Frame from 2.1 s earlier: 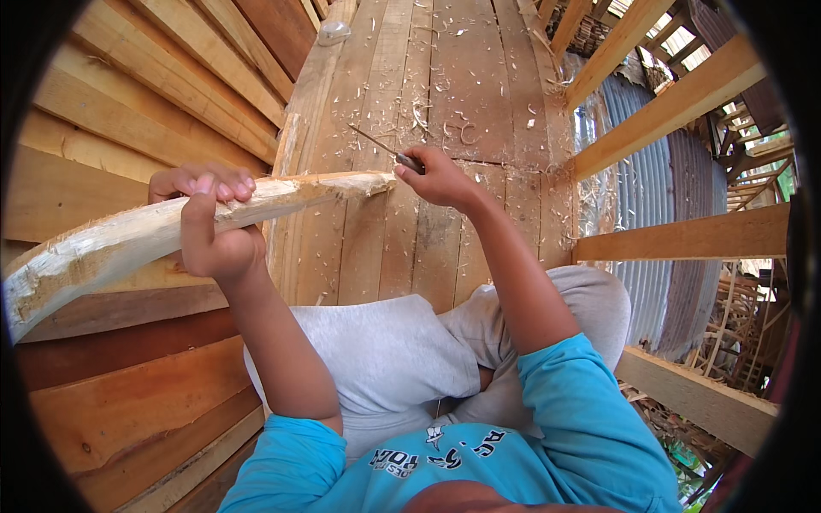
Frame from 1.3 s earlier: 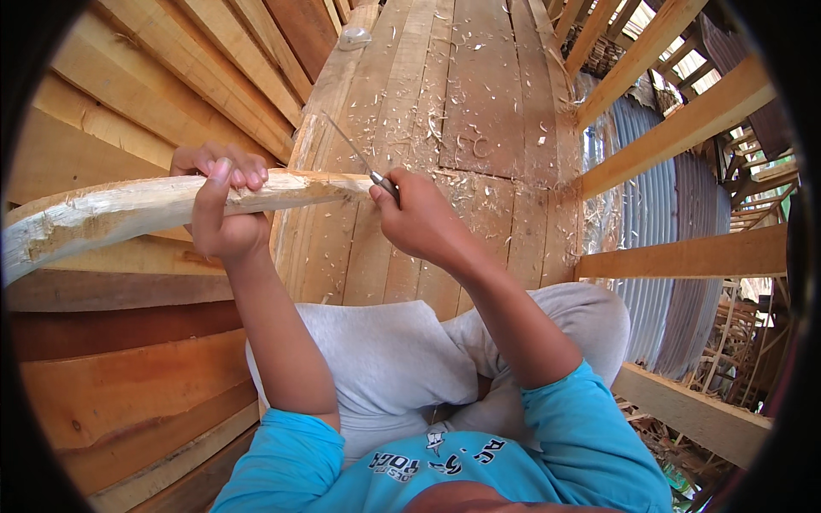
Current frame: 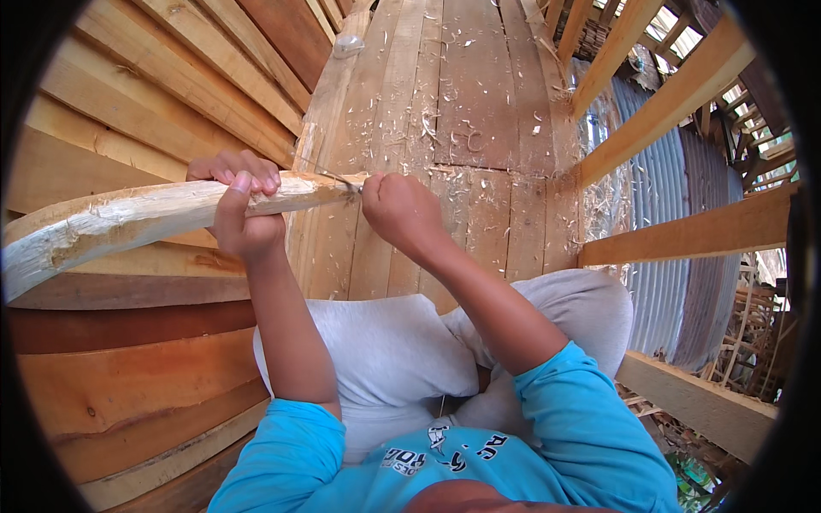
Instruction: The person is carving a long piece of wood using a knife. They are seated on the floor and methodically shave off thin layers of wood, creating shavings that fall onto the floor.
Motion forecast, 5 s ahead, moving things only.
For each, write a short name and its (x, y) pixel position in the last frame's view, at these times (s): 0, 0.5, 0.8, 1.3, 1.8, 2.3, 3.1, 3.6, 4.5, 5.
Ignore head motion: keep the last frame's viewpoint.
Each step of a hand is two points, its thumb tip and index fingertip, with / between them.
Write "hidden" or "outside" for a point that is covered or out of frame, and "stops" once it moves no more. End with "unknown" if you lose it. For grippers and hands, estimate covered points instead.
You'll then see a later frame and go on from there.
knife with dark handle: (344, 181) (377, 175) (364, 175) (365, 184) (380, 183) (384, 178) (350, 186) (392, 177) (378, 179) (367, 185)
left hand: (243, 177)/(224, 176) (248, 181)/(232, 175) (245, 183)/(229, 177) (250, 190)/(232, 184) (246, 186)/(230, 180) (248, 184)/(231, 177) (243, 192)/(226, 186) (238, 184)/(224, 179) (225, 184)/(214, 182) (240, 187)/(225, 181)
right hand: (389, 181)/(392, 203) (400, 181)/(403, 202) (392, 178)/(394, 202) (389, 183)/(394, 205) (409, 189)/(414, 205) (403, 185)/(405, 202) (390, 188)/(394, 203) (404, 179)/(410, 203) (393, 185)/(401, 212) (394, 184)/(399, 208)

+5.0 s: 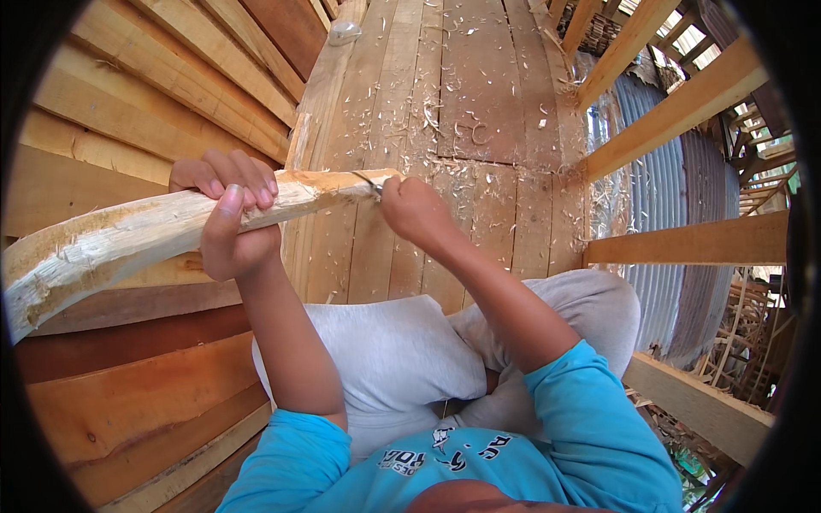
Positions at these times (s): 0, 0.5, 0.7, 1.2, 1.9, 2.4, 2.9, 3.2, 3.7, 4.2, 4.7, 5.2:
long pale wooden stick: (236, 209) (246, 198) (236, 206) (243, 200) (242, 200) (246, 202) (248, 196) (242, 198) (230, 206) (237, 199) (242, 199) (246, 207)
knife with dark handle: (368, 181) (400, 171) (347, 180) (369, 164) (394, 171) (378, 177) (394, 172) (379, 172) (362, 181) (395, 174) (411, 175) (378, 168)
left hand: (232, 195)/(213, 188) (238, 189)/(219, 183) (228, 190)/(210, 186) (241, 176)/(219, 174) (229, 170)/(210, 176) (240, 175)/(218, 177) (234, 178)/(213, 176) (230, 182)/(213, 179) (226, 187)/(208, 184) (227, 188)/(210, 185) (234, 189)/(216, 183) (234, 218)/(214, 204)
right hand: (398, 180)/(402, 204) (412, 178)/(413, 203) (391, 181)/(394, 207) (398, 172)/(398, 199) (412, 180)/(413, 202) (403, 174)/(404, 196) (408, 179)/(409, 201) (406, 178)/(409, 199) (395, 181)/(401, 200) (408, 179)/(411, 197) (420, 181)/(425, 198) (397, 172)/(401, 199)

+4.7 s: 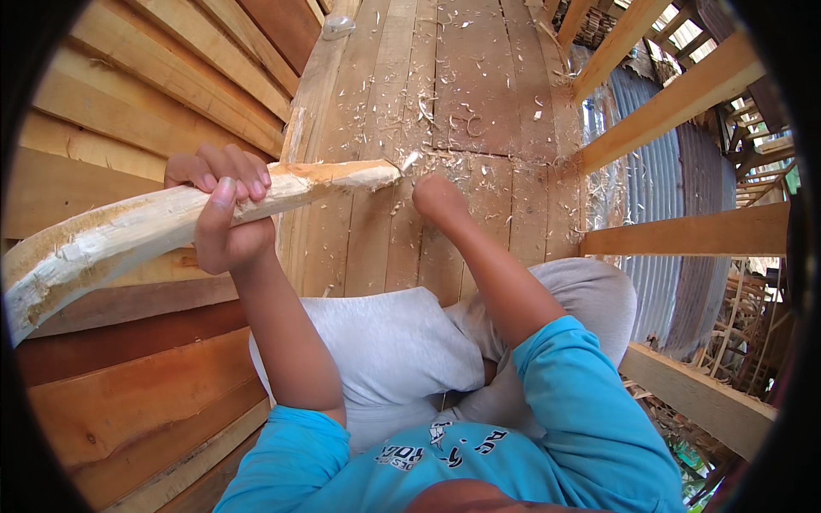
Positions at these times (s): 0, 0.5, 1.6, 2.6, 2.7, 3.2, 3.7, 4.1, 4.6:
knife with dark handle: (399, 171) (366, 164) (336, 180) (384, 164) (364, 174) (401, 165) (374, 162) (352, 175) (361, 170)
left hand: (224, 190)/(206, 185) (225, 219)/(205, 205) (219, 196)/(200, 190) (228, 177)/(208, 178) (222, 181)/(203, 182) (221, 174)/(203, 174) (210, 175)/(193, 181) (218, 176)/(204, 185) (212, 176)/(197, 181)
right hand: (408, 176)/(414, 193) (385, 168)/(390, 194) (379, 182)/(382, 199) (400, 170)/(401, 194) (388, 173)/(391, 197) (402, 171)/(408, 192) (392, 170)/(390, 195) (377, 170)/(382, 200) (382, 166)/(391, 195)

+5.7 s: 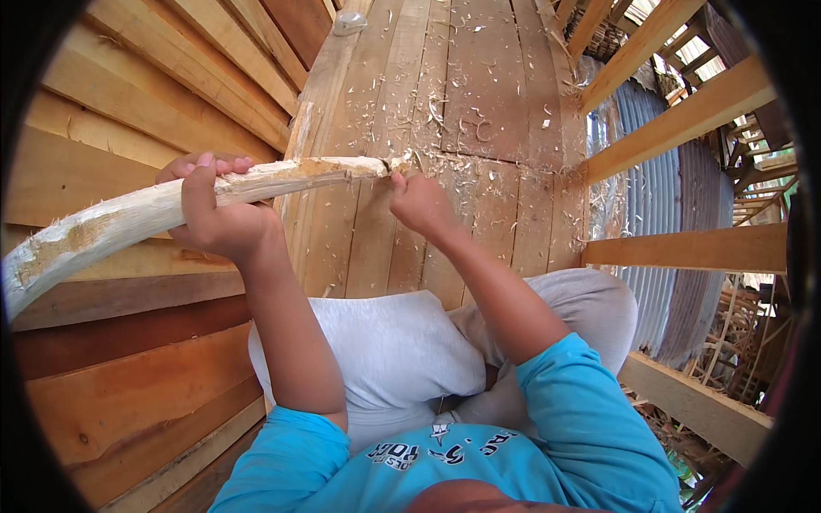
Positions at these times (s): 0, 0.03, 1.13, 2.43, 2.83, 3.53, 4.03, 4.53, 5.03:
knife with dark handle: (386, 167) (387, 169) (356, 167) (357, 167) (371, 164) (371, 159) (387, 163) (374, 160) (363, 158)

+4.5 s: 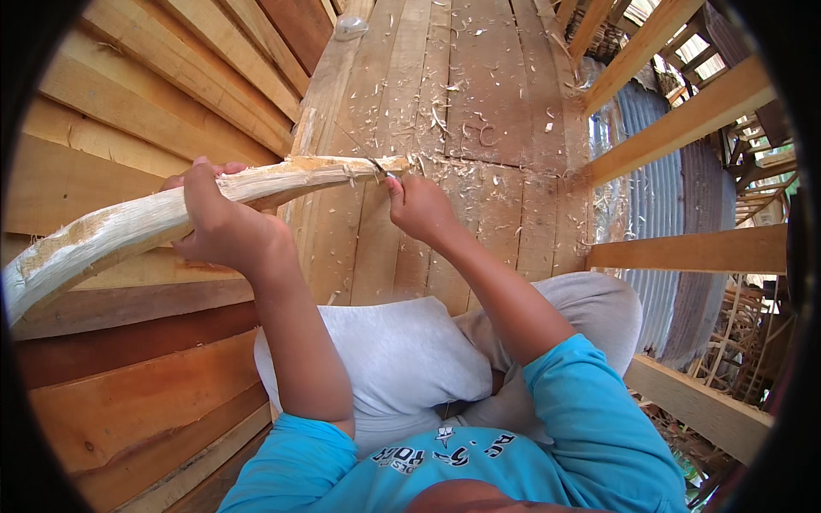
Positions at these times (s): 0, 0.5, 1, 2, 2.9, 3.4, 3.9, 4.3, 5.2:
long pale wooden stick: (228, 189) (225, 192) (228, 190) (228, 195) (227, 201) (231, 201) (232, 184) (262, 177) (239, 191)
left hand: (197, 169)/(202, 186) (196, 169)/(192, 182) (199, 166)/(195, 178) (201, 172)/(198, 179) (204, 174)/(191, 187) (202, 174)/(196, 183) (197, 141)/(188, 157) (243, 142)/(243, 131) (233, 166)/(226, 181)
right hand: (386, 182)/(399, 197) (391, 182)/(405, 191) (404, 180)/(416, 188) (400, 172)/(394, 200) (399, 164)/(395, 178) (393, 167)/(400, 201) (388, 177)/(397, 195) (397, 180)/(404, 199) (386, 176)/(396, 196)

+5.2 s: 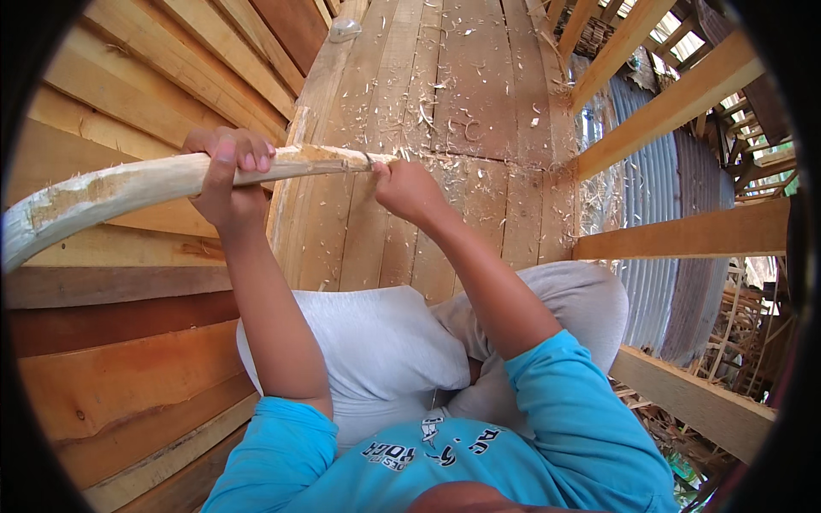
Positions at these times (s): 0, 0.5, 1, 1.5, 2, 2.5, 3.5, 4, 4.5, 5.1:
knife with dark handle: (368, 159) (394, 163) (386, 164) (362, 161) (339, 165) (393, 162) (375, 162) (389, 163) (375, 161) (365, 165)
left hand: (226, 147)/(220, 161) (226, 170)/(222, 179) (211, 181)/(212, 188) (208, 187)/(209, 191) (203, 190)/(206, 192) (209, 188)/(210, 189) (210, 194)/(211, 193) stops
right hand: (376, 165)/(386, 185) (397, 172)/(406, 189) (389, 170)/(400, 192) (380, 170)/(390, 191) (361, 174)/(378, 198) (394, 172)/(405, 193) (392, 174)/(404, 193) (407, 174)/(420, 190) (392, 175)/(407, 189) (394, 181)/(405, 192)

